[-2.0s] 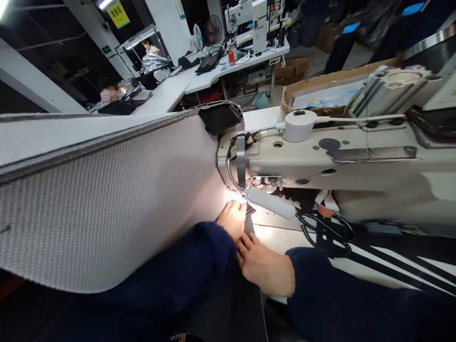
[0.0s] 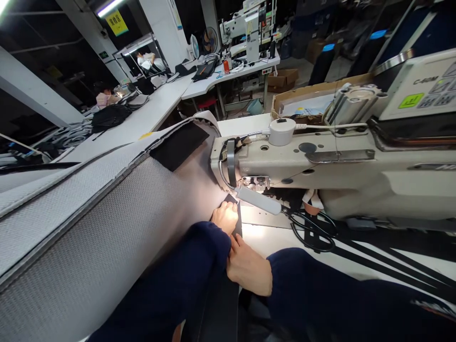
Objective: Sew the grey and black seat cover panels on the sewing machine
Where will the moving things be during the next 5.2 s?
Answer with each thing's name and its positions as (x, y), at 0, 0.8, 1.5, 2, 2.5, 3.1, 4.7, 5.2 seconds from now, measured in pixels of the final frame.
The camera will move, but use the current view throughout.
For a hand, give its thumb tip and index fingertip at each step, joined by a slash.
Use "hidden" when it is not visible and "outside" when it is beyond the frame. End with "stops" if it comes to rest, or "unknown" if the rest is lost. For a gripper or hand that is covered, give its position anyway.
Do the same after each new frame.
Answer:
grey and black seat cover: (139, 214) (151, 198) (145, 223) (149, 222) (145, 224) (148, 222) (148, 212) (151, 200)
left hand: (230, 215)/(234, 208) (188, 229)/(196, 226) (239, 232)/(237, 229) (233, 218)/(237, 207) (237, 220)/(239, 205) (245, 234)/(237, 215) unknown
right hand: (226, 260)/(226, 254) (230, 253)/(224, 243) (225, 262)/(224, 254) (224, 272)/(227, 272) (222, 291)/(221, 294) (228, 288)/(221, 281) (224, 261)/(229, 259) (229, 234)/(212, 235)

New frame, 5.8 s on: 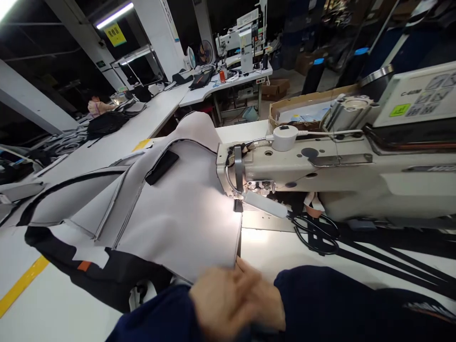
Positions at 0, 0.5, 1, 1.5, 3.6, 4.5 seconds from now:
grey and black seat cover: (157, 209) (151, 206) (154, 213) (158, 203) (163, 184) (165, 183)
left hand: (258, 290)/(258, 263) (234, 228)/(234, 210) (237, 240)/(236, 221) (239, 220)/(238, 214) unknown
right hand: (229, 283)/(239, 270) (241, 285)/(232, 270) (238, 302)/(241, 305) (239, 274)/(241, 273) (224, 237)/(223, 228) unknown

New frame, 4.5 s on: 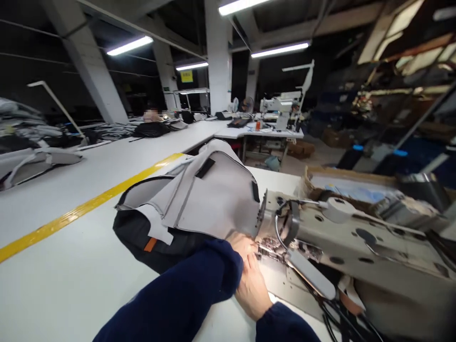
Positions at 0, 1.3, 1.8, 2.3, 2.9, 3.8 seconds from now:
grey and black seat cover: (192, 199) (156, 231) (157, 245) (168, 239) (141, 274) (167, 276)
left hand: (252, 252)/(254, 251) (21, 293)/(44, 283) (22, 284)/(26, 267) (42, 303)/(48, 286) (149, 280)/(166, 265) (200, 239)/(204, 239)

